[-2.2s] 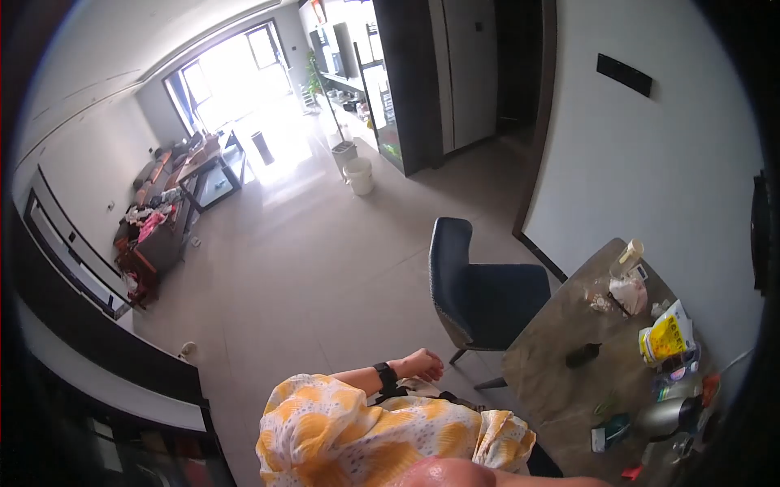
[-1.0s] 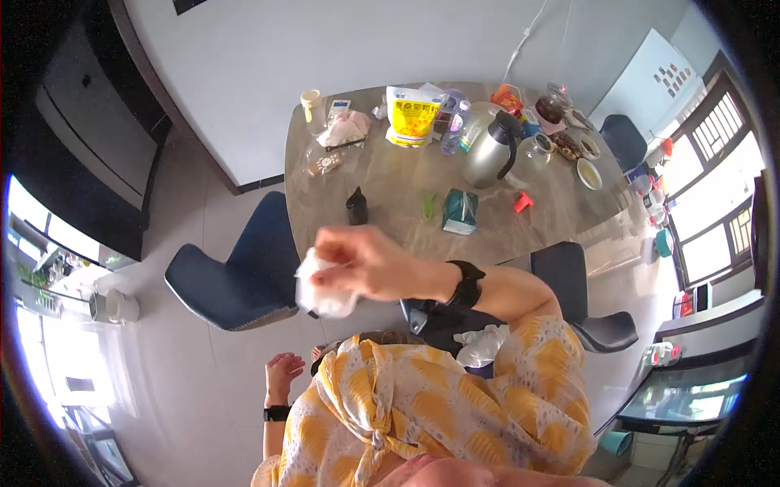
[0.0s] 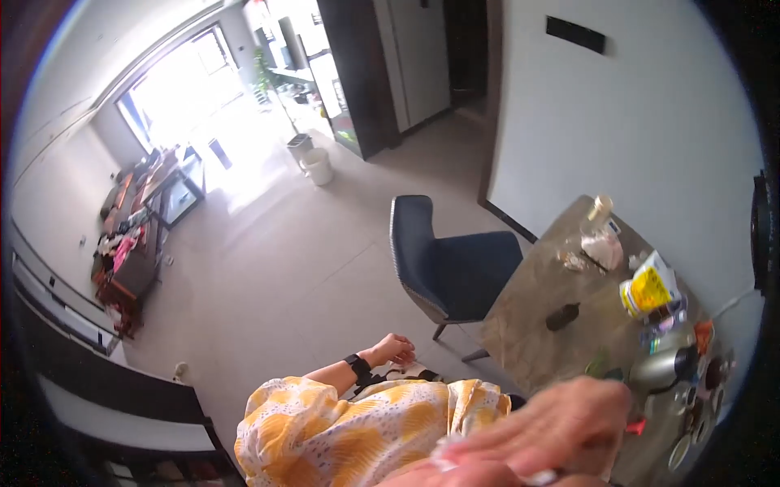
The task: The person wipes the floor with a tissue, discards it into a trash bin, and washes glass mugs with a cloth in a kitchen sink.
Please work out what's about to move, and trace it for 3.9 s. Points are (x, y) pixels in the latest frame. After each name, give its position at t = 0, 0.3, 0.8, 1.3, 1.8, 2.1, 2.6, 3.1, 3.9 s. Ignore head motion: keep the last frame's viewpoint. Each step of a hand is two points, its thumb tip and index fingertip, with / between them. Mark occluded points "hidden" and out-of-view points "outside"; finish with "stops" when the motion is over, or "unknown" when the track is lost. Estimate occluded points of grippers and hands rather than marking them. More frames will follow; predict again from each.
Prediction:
white paper tissue: (445, 458) (563, 368) (577, 478) outside outside (524, 483) hidden hidden hidden
left hand: (412, 344)/(414, 347) (409, 342)/(411, 344) (412, 347)/(413, 351) (415, 347)/(416, 350) (421, 348)/(424, 351) (427, 351)/(428, 353) (438, 339)/(437, 342) (430, 360)/(429, 362) outside
right hand: (531, 480)/(513, 458) (552, 367)/(543, 335) outside/(603, 481) outside (496, 486)/(477, 481) (553, 458)/(542, 454) (448, 467)/(423, 467) (369, 422)/(360, 414) unknown

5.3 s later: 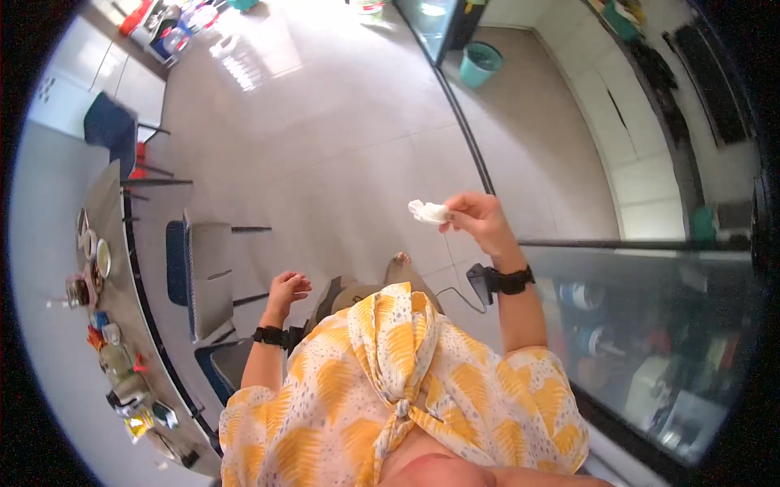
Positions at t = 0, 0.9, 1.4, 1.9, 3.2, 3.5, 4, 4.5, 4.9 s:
white paper tissue: (429, 212) (348, 106) (327, 65) (324, 77) (313, 108) (335, 111) (380, 120) (390, 103) (405, 99)
left hand: (299, 274)/(302, 276) (237, 191)/(239, 191) (270, 140)/(271, 144) (294, 125)/(292, 129) (280, 118)/(279, 119) (285, 124)/(284, 125) (297, 144)/(294, 146) (316, 116)/(317, 116) (329, 98)/(331, 101)
right hand: (446, 218)/(443, 221) (353, 102)/(354, 104) (331, 62)/(330, 63) (326, 76)/(327, 76) (315, 107)/(314, 105) (330, 118)/(330, 116) (381, 119)/(383, 118) (390, 101)/(392, 102) (406, 99)/(408, 99)

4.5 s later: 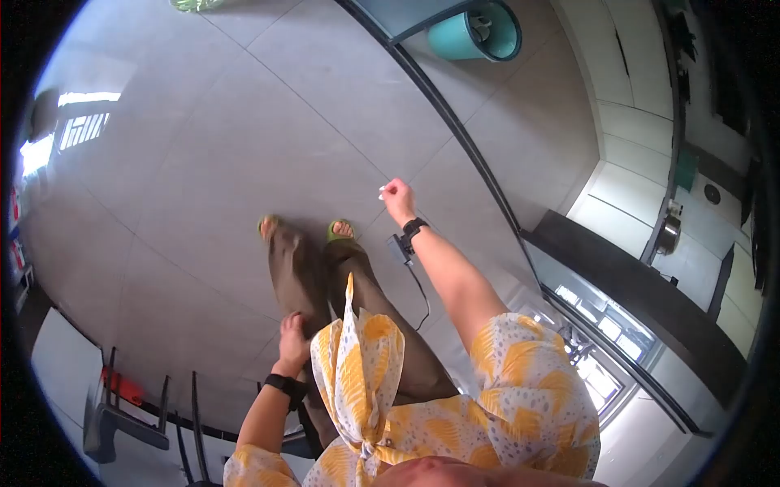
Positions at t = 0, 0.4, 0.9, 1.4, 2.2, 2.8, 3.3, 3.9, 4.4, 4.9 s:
white paper tissue: (383, 192) (391, 153) (380, 143) (354, 126) (371, 139) (329, 139) (421, 88) (419, 102) (400, 120) (404, 115)
left hand: (313, 328)/(308, 320) (313, 303)/(308, 290) (308, 307)/(299, 290) (318, 304)/(305, 283) (314, 304)/(305, 289) (311, 309)/(300, 293) (317, 279)/(302, 267) (323, 278)/(307, 269) (322, 273)/(309, 264) (317, 282)/(306, 272)
right hand: (380, 187)/(385, 188) (392, 150)/(397, 150) (380, 141)/(383, 139) (356, 124)/(357, 121) (369, 138)/(371, 136) (332, 142)/(331, 139) (420, 89)/(422, 87) (419, 100)/(420, 101) (401, 118)/(400, 117) (401, 117)/(403, 114)

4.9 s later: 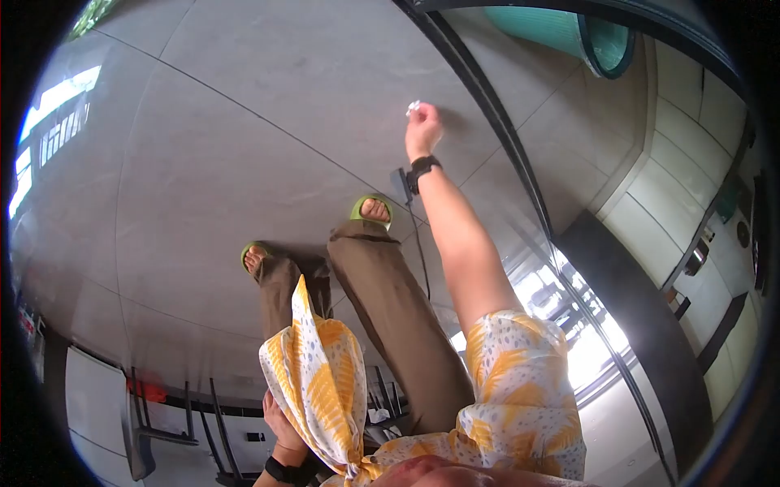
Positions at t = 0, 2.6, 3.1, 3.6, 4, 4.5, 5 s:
white paper tissue: (413, 108) (431, 121) (426, 109) (398, 127) (385, 147) (390, 167) (390, 144)
right hand: (408, 110)/(412, 106) (429, 120)/(435, 117) (426, 108)/(431, 104) (404, 123)/(403, 121) (392, 147)/(387, 145) (393, 169)/(393, 164) (388, 143)/(392, 142)

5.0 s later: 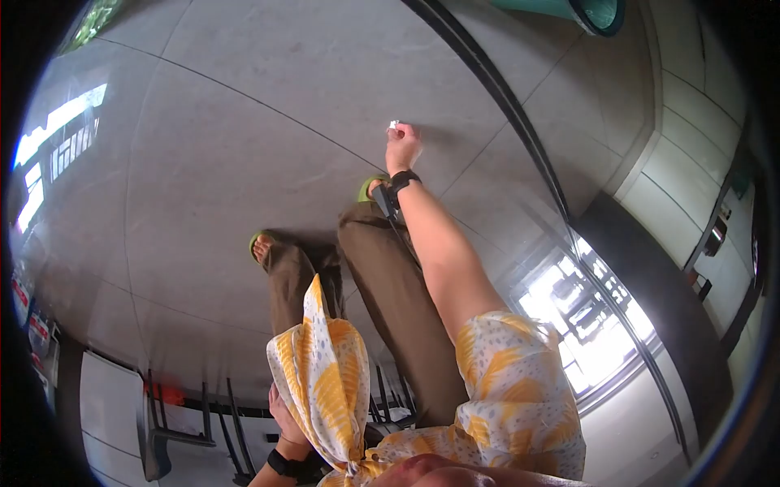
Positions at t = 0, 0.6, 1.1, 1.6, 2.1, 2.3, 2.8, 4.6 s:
white paper tissue: (394, 125) (389, 154) (389, 167) (557, 65) hidden hidden hidden hidden
left hand: (306, 397)/(296, 375) (301, 392)/(291, 375) (307, 395)/(298, 377) (301, 358)/(294, 347) (254, 363)/(250, 353) (213, 360)/(212, 351) (266, 307)/(261, 287) unknown
right hand: (392, 125)/(396, 123) (389, 153)/(390, 152) (395, 167)/(392, 163) (552, 61)/(559, 60) (475, 332)/(476, 333) (457, 390)/(458, 390) (543, 332)/(543, 327) unknown

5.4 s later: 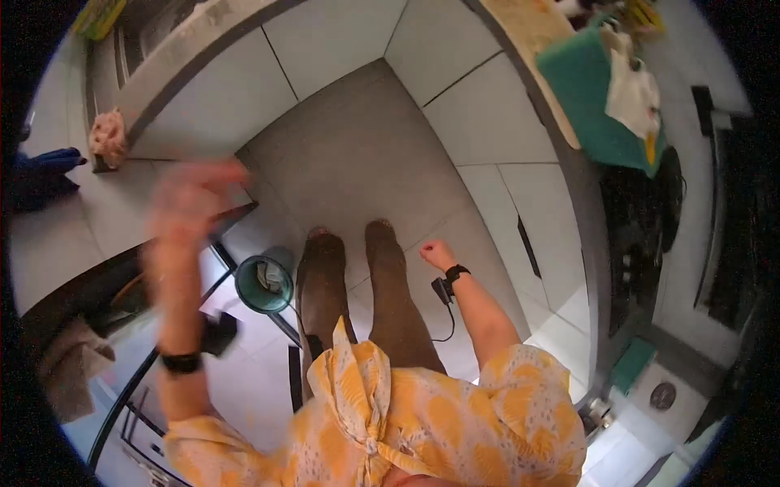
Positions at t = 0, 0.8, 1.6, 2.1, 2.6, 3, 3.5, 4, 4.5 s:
white paper tissue: hidden (368, 196) hidden hidden hidden (299, 249) (287, 247) hidden hidden
left hand: (202, 245)/(201, 228) (347, 305)/(343, 302) (344, 304)/(340, 301) (350, 309)/(346, 306) (354, 316)/(350, 312) (345, 318)/(341, 314) (336, 313)/(329, 306) (340, 314)/(333, 307) (355, 319)/(345, 310)
right hand: (422, 246)/(424, 249) (367, 195)/(371, 192) (367, 195)/(369, 193) (301, 247)/(301, 246) (276, 294)/(275, 293) (297, 246)/(297, 245) (288, 248)/(284, 242) (294, 245)/(292, 241) (296, 245)/(291, 242)

